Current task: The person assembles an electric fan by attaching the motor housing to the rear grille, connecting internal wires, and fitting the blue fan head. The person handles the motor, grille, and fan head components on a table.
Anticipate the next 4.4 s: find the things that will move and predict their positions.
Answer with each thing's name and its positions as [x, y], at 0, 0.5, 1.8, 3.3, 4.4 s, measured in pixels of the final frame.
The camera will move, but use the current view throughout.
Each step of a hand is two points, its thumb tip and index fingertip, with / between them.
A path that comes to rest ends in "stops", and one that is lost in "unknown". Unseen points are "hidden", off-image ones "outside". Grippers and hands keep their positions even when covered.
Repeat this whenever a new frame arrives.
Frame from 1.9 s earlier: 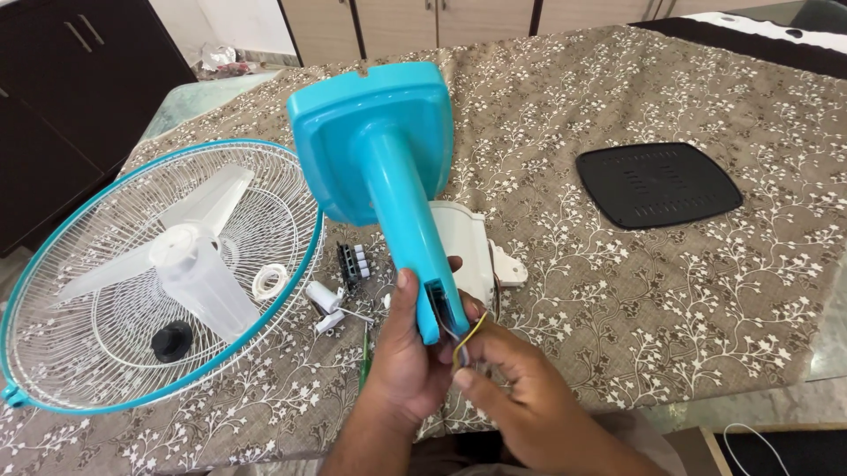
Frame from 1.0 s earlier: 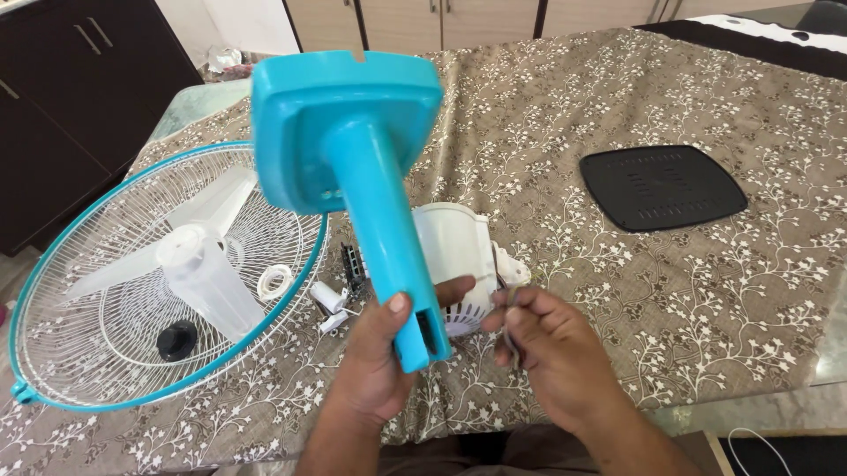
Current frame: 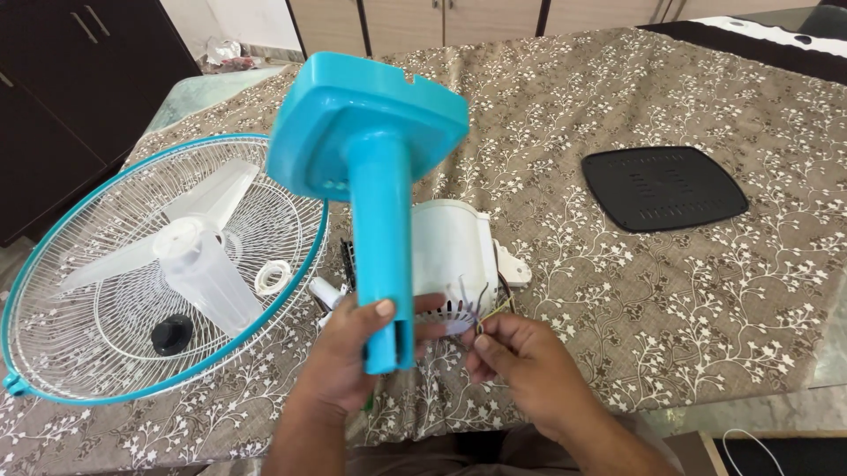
blue plastic fan stand: [379, 178] [370, 189] [389, 209] stops
bundle of multicolored motor wires: [478, 324] [488, 319] [524, 304] [535, 313] [572, 293]
left hand: [395, 303]/[406, 288] [377, 305]/[371, 282] [515, 312]/[529, 300] [525, 322]/[538, 343] [519, 344]/[526, 331]
right hand: [478, 341]/[464, 345] [484, 330]/[474, 332] [527, 317]/[517, 314] [540, 307]/[534, 308] [584, 280]/[563, 280]

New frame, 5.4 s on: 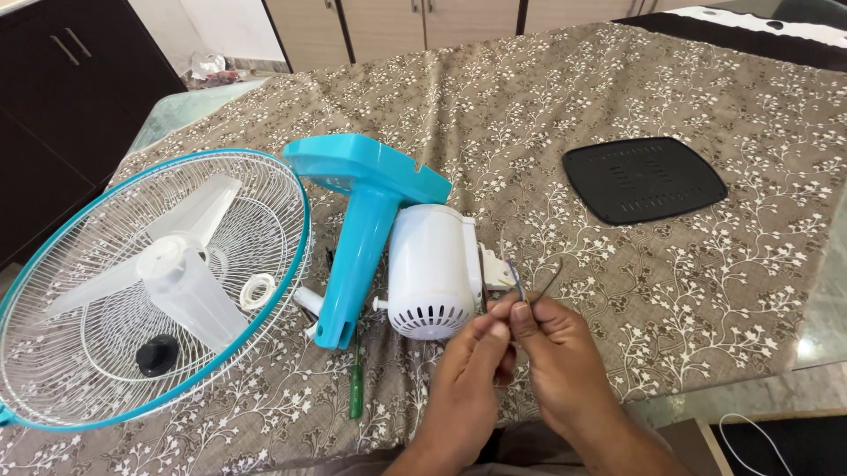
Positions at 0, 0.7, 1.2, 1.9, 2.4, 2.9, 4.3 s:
bundle of multicolored motor wires: [519, 304] [513, 324] [519, 313] [519, 316] [517, 320] [522, 326] [528, 318]
left hand: [503, 328]/[517, 308] [501, 335]/[508, 360] [507, 323]/[501, 347] [507, 327]/[519, 339] [510, 331]/[521, 347] [505, 330]/[513, 349] [516, 323]/[519, 315]
right hand: [517, 307]/[496, 317] [521, 315]/[515, 318] [515, 319]/[506, 318] [540, 301]/[536, 289] [535, 312]/[518, 318] [543, 312]/[528, 316] [516, 321]/[516, 297]

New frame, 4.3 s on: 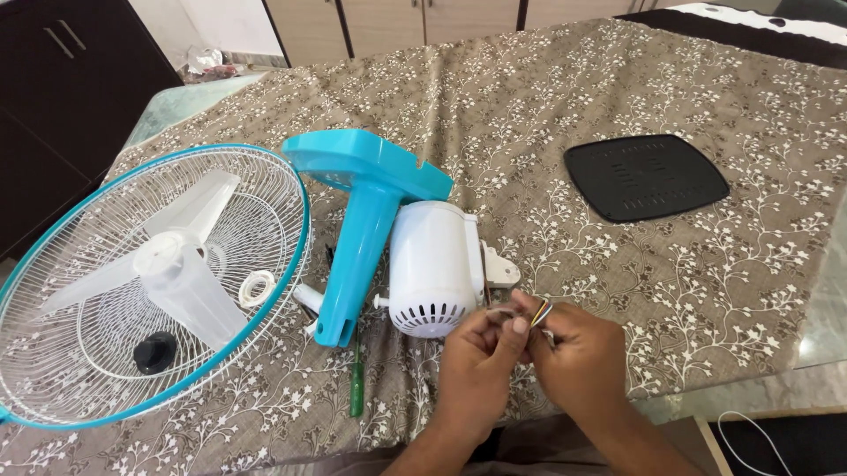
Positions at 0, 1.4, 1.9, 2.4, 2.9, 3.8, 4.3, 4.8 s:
bundle of multicolored motor wires: [532, 316] [511, 320] [513, 320] [502, 316] [501, 322] [490, 317] [513, 323] [518, 319]
left hand: [519, 322]/[523, 313] [496, 310]/[499, 335] [496, 309]/[495, 331] [490, 309]/[488, 335] [483, 309]/[493, 341] [483, 312]/[493, 333] [526, 329]/[515, 327] [518, 326]/[517, 332]
right hand: [519, 320]/[520, 295] [522, 308]/[519, 322] [530, 325]/[519, 325] [503, 321]/[490, 306] [497, 326]/[494, 321] [498, 322]/[499, 318] [543, 300]/[536, 297] [529, 304]/[527, 296]

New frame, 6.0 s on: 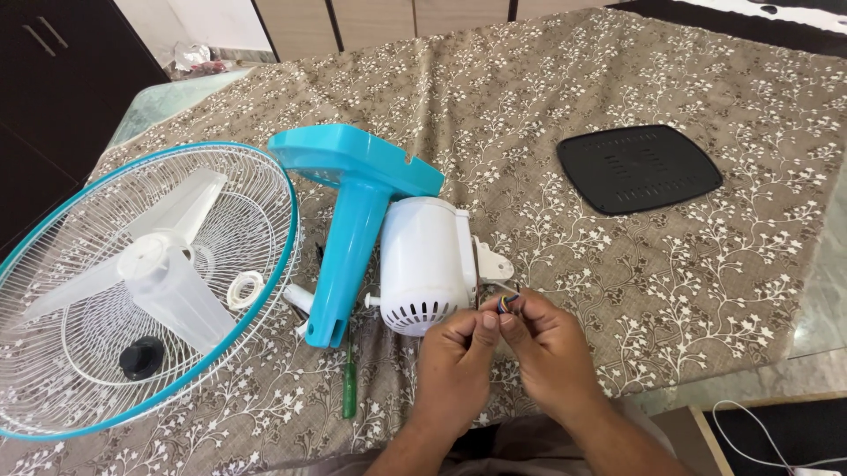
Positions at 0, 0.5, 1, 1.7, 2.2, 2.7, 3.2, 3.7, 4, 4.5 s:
bundle of multicolored motor wires: [503, 307] [520, 302] [519, 301] [508, 320] [505, 326] [507, 317] [505, 317] stops
left hand: [495, 313]/[500, 339] [508, 322]/[509, 343] [503, 322]/[512, 342] [519, 328]/[505, 353] [517, 331]/[507, 354] [508, 326]/[495, 306] [503, 325]/[497, 310] [506, 326]/[502, 309] [497, 330]/[490, 318] [492, 331]/[491, 323]
right hand: [502, 316]/[487, 316] [519, 306]/[502, 311] [521, 302]/[503, 286] [534, 292]/[519, 297] [543, 307]/[550, 274] [523, 317]/[524, 305] [521, 319]/[510, 312] [517, 320]/[510, 311] [527, 311]/[518, 304] [517, 317]/[509, 306]

